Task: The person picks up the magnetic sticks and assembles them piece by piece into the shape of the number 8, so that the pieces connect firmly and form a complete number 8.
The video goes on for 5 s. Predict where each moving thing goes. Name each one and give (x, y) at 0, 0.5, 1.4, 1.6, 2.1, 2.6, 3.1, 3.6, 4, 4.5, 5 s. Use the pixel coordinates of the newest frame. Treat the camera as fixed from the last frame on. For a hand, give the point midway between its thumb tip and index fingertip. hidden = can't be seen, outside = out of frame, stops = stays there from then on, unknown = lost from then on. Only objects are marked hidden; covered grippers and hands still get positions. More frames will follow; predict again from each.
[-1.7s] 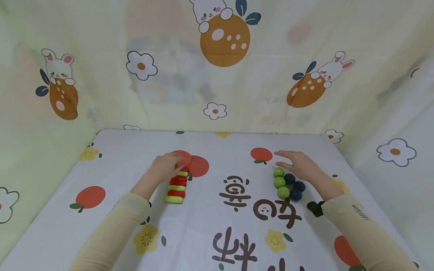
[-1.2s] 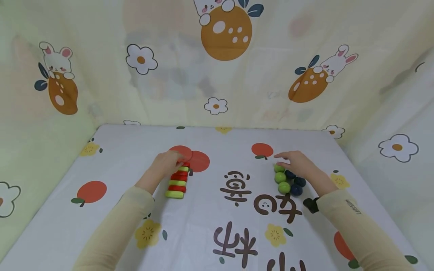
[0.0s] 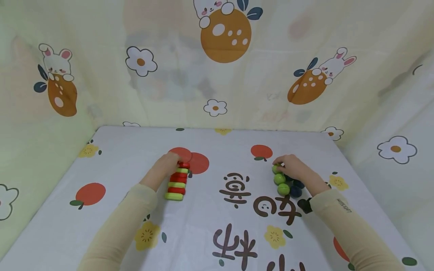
red magnetic stick: (183, 166) (185, 165) (195, 164) (198, 164) (209, 166) (214, 166) (219, 166) (222, 166) (222, 166) (220, 166) (211, 164)
green magnetic ball: (277, 169) (273, 168) (265, 167) (261, 167) (251, 166) (242, 166) (235, 167) (233, 167) (233, 167) (230, 167) (220, 163)
left hand: (190, 165) (190, 166) (200, 163) (202, 164) (213, 167) (218, 166) (223, 165) (225, 166) (227, 164) (227, 163) (223, 162)
right hand: (280, 166) (276, 165) (270, 163) (265, 163) (257, 163) (247, 164) (241, 165) (238, 164) (238, 164) (239, 163) (246, 160)

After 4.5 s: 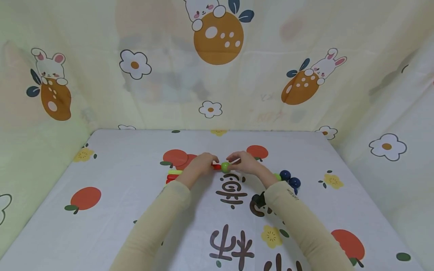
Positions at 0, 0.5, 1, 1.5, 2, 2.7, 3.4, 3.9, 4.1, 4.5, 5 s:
red magnetic stick: (216, 167) (207, 165) (208, 166) (205, 170) (206, 173) (212, 174) (213, 175) (216, 171) (217, 170) stops
green magnetic ball: (226, 167) (216, 164) (216, 164) (215, 164) (215, 164) (210, 163) (208, 164) stops
dark blue magnetic ball: (285, 175) (285, 175) (285, 175) (285, 175) (285, 175) (285, 175) (285, 175) (284, 174) (283, 172) (278, 168) (269, 166)
left hand: (223, 164) (219, 163) (222, 161) (221, 161) (223, 160) (216, 162) (216, 163) stops
right hand: (234, 163) (241, 161) (250, 157) (259, 156) (272, 159) (284, 165) (286, 169) (286, 170) (285, 168) (281, 165) (272, 162)

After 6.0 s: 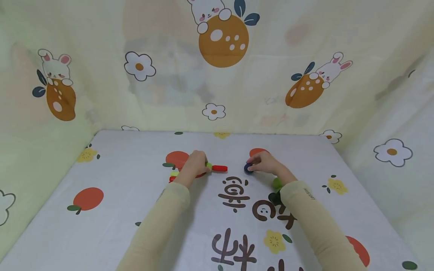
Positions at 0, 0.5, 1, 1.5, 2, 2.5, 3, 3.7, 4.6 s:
dark blue magnetic ball: (248, 169) (240, 169) (231, 170) stops
left hand: (217, 167) (216, 166) (216, 166) (216, 168) (216, 167) (216, 165) (207, 162) (188, 169) (187, 173)
right hand: (254, 166) (246, 166) (238, 167) stops

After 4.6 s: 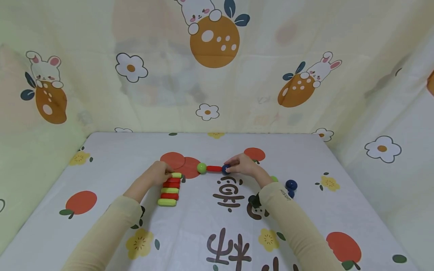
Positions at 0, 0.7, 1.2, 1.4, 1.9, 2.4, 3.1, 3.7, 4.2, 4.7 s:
lime green magnetic stick: (174, 175) (179, 171) (186, 173) (189, 174) (197, 178) (200, 180) (201, 178) stops
left hand: (182, 173) (186, 170) (195, 172) (195, 173) (202, 179) (207, 179) (208, 173) (212, 163) stops

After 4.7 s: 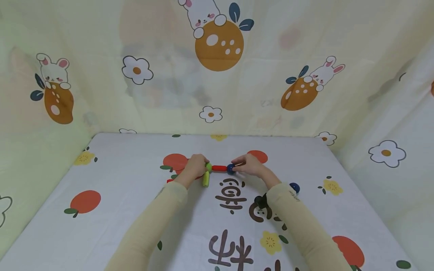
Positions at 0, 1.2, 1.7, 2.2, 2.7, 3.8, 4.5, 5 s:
green magnetic ball: (276, 182) (276, 182) (276, 182) (273, 185) (261, 184) (230, 187) (214, 190) (207, 190)
right hand: (239, 165) (266, 170) (274, 176) (273, 180) (263, 179) (235, 184) (220, 188) (215, 188)

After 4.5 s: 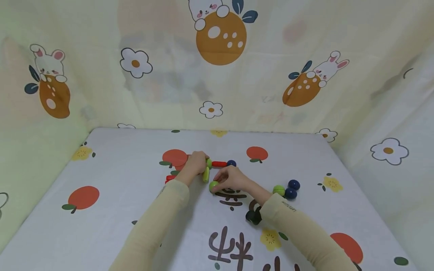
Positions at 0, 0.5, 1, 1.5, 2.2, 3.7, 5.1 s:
left hand: (215, 161) (215, 161) (215, 161) (215, 161) (216, 161) (215, 161) (186, 173)
right hand: (221, 185) (216, 185) (213, 184) (215, 184) (227, 170) (238, 162) (239, 162)

